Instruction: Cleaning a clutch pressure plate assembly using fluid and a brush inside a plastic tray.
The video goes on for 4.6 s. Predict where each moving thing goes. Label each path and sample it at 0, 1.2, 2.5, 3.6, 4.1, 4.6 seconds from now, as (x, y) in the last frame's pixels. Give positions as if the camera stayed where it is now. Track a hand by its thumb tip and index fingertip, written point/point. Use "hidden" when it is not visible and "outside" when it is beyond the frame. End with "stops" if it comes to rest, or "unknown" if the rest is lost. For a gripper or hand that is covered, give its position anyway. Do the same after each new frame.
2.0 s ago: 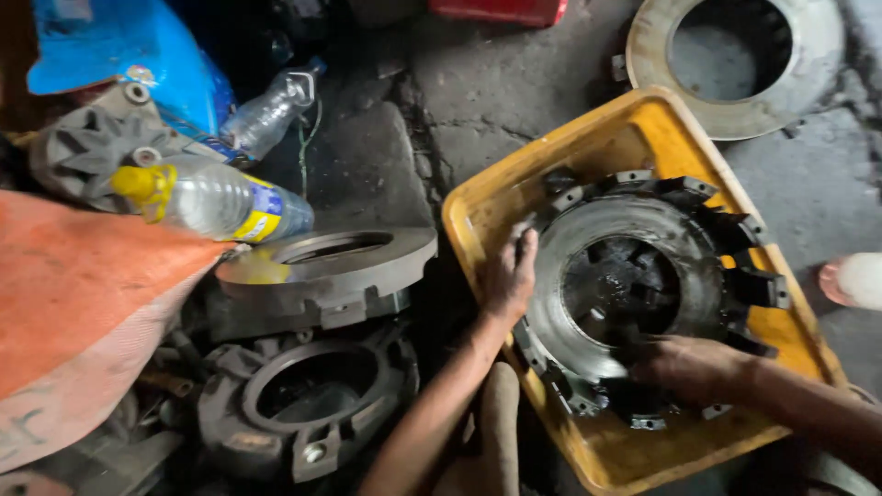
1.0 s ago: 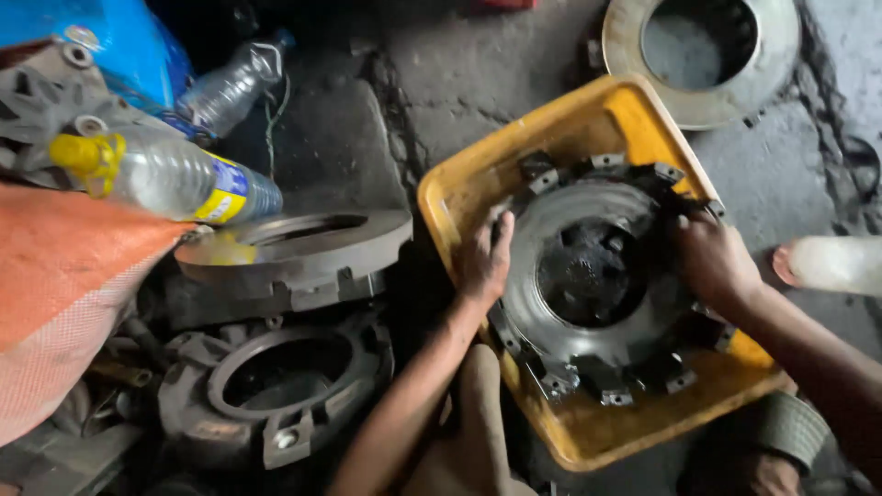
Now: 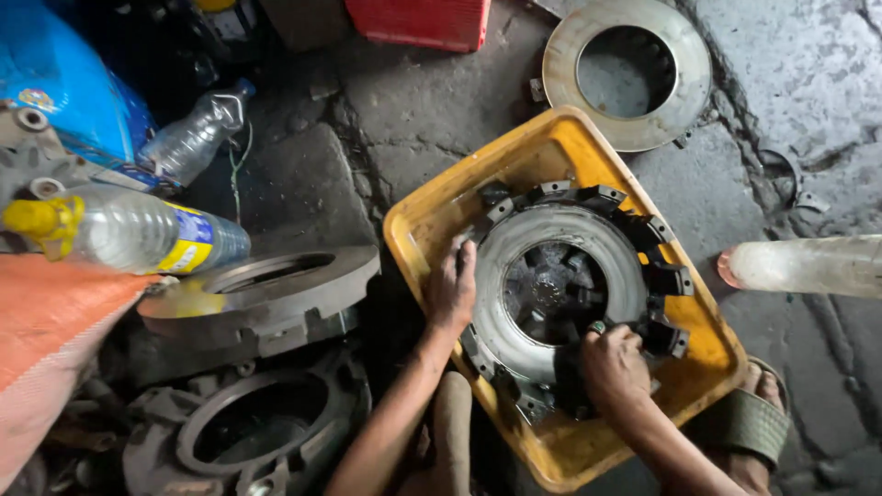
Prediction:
metal clutch pressure plate assembly: (565, 296) (576, 313) (569, 296) (579, 294) (575, 305) (574, 309)
black scrubbing wad: (579, 358) (621, 279) (513, 228) (571, 204) (566, 215) (515, 244)
right hand: (608, 349)/(612, 341) (608, 286)/(616, 253) (521, 250)/(526, 223) (565, 218)/(581, 204) (563, 228)/(577, 214) (521, 253)/(517, 234)

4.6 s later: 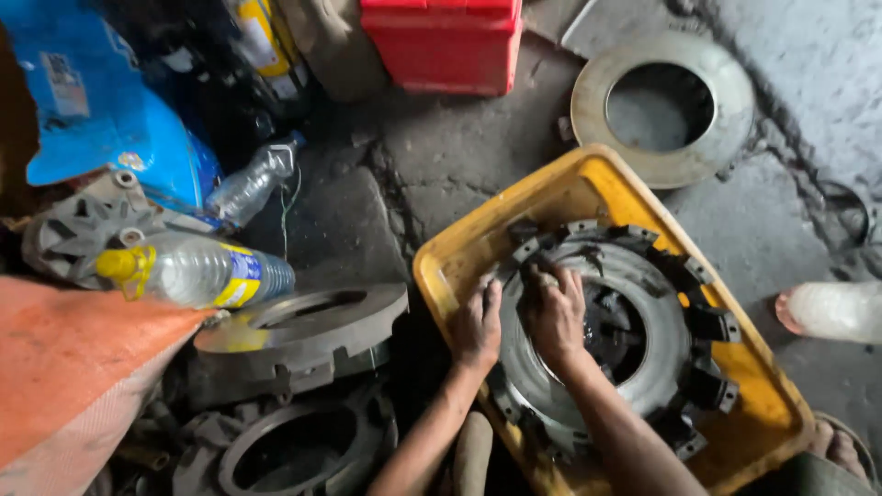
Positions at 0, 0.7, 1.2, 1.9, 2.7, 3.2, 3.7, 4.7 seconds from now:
metal clutch pressure plate assembly: (601, 339) (604, 342) (608, 339) (593, 323) (580, 343) (566, 336) (580, 330) (603, 328)
black scrubbing wad: (540, 273) (601, 258) (621, 265) (611, 266) (653, 304) (596, 376) (552, 384) (561, 411)
right hand: (546, 281)/(542, 262) (594, 290)/(585, 259) (589, 292)/(585, 272) (620, 296)/(623, 288) (670, 317)/(674, 308) (612, 392)/(612, 385) (559, 405)/(540, 394) (572, 424)/(549, 407)

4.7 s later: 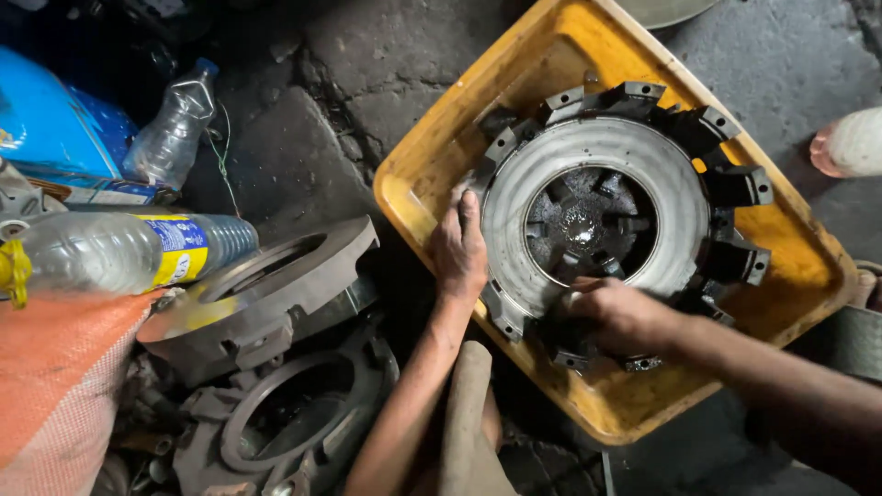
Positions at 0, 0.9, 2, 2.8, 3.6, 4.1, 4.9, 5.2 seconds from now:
metal clutch pressure plate assembly: (604, 226) (611, 232) (601, 233) (608, 222) (603, 236) (598, 226) (605, 235) (585, 234)
black scrubbing wad: (568, 322) (573, 333) (570, 342) (592, 328) (594, 349) (589, 324) (726, 275) (714, 293)
left hand: (467, 197)/(469, 183) (468, 195)/(467, 183) (466, 191)/(465, 179) (468, 197)/(465, 189) (466, 194)/(463, 181) (472, 194)/(467, 182) (480, 202)/(461, 172) (608, 252)/(603, 242)
right hand: (581, 333)/(554, 320) (587, 356)/(552, 336) (584, 354)/(553, 334) (585, 348)/(564, 335) (591, 335)/(576, 315) (600, 328)/(581, 309) (738, 300)/(720, 281) (737, 281)/(740, 269)

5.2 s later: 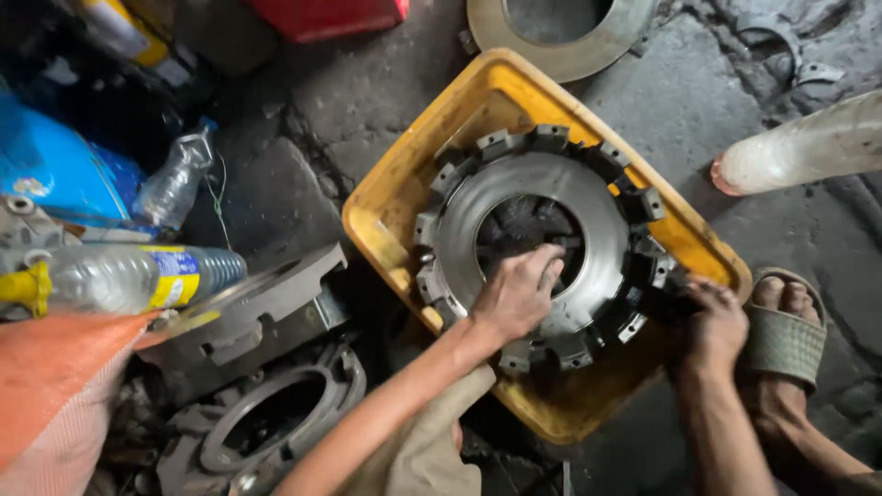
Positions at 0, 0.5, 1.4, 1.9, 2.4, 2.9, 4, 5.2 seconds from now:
metal clutch pressure plate assembly: (537, 248) (525, 245) (636, 303) (604, 302) (550, 291) (556, 280) (549, 265) (561, 256)
black scrubbing wad: (675, 300) (646, 275) (787, 339) (714, 257) (665, 250) (644, 218) (681, 176) (614, 260)
left hand: (555, 262)/(555, 255) (593, 259)/(565, 274) (611, 333)/(646, 352) (516, 226)/(544, 233) (486, 174)/(485, 212) (499, 155)/(503, 192) (492, 134)/(490, 176) (498, 135)/(509, 169)
right hand: (693, 288)/(696, 278) (654, 277)/(632, 268) (802, 381)/(804, 354) (695, 265)/(673, 264) (671, 261)/(675, 227) (638, 231)/(654, 193) (678, 184)/(690, 162) (617, 270)/(629, 242)

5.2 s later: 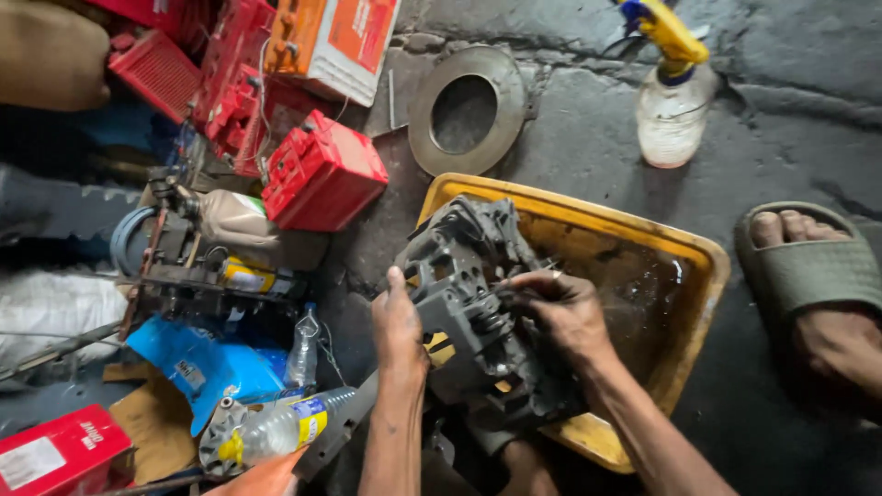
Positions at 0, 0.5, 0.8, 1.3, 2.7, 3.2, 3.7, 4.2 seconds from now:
metal clutch pressure plate assembly: (485, 311) (481, 310) (482, 312) (478, 313) (492, 304) (494, 312) (493, 315) (504, 298)
black scrubbing wad: (513, 299) (516, 293) (519, 308) (526, 327) (396, 312) (448, 337) (438, 349) (426, 376)
left hand: (392, 269)/(425, 277) (391, 276)/(422, 288) (388, 278)/(418, 284) (392, 270)/(421, 287) (396, 232)/(425, 253) (402, 231)/(430, 251) (406, 232)/(430, 246) (419, 228)/(440, 246)
right hand: (522, 304)/(514, 284) (516, 300)/(512, 286) (521, 312)/(514, 295) (529, 335)/(523, 318) (418, 327)/(387, 314) (438, 322)/(418, 307) (430, 334)/(416, 326) (443, 383)/(410, 368)

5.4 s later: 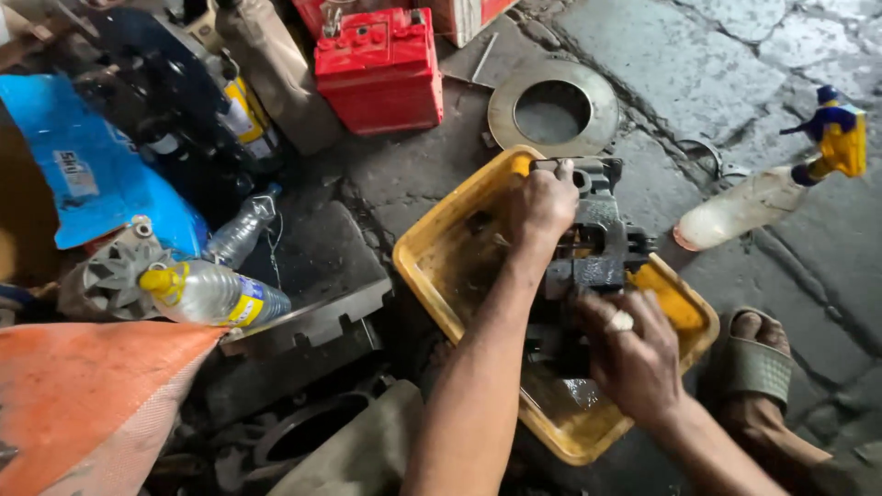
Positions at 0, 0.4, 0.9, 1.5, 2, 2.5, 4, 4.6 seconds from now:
metal clutch pressure plate assembly: (586, 262) (577, 269) (567, 270) (575, 275) (573, 269) (577, 264) (570, 267) (570, 266)
black scrubbing wad: (584, 317) (612, 233) (589, 213) (619, 246) (636, 247) (709, 244) (608, 212) (620, 187)
left hand: (570, 158)/(556, 188) (570, 160)/(559, 195) (561, 157)/(554, 182) (560, 158)/(549, 178) (553, 159)/(539, 181) (561, 159)/(551, 188) (555, 157)/(549, 171) (555, 157)/(547, 169)
right hand: (603, 320)/(588, 291) (609, 229)/(605, 213) (599, 233)/(593, 193) (617, 238)/(609, 219) (639, 237)/(623, 209) (747, 196)/(713, 214) (598, 103)/(626, 178) (606, 122)/(608, 157)

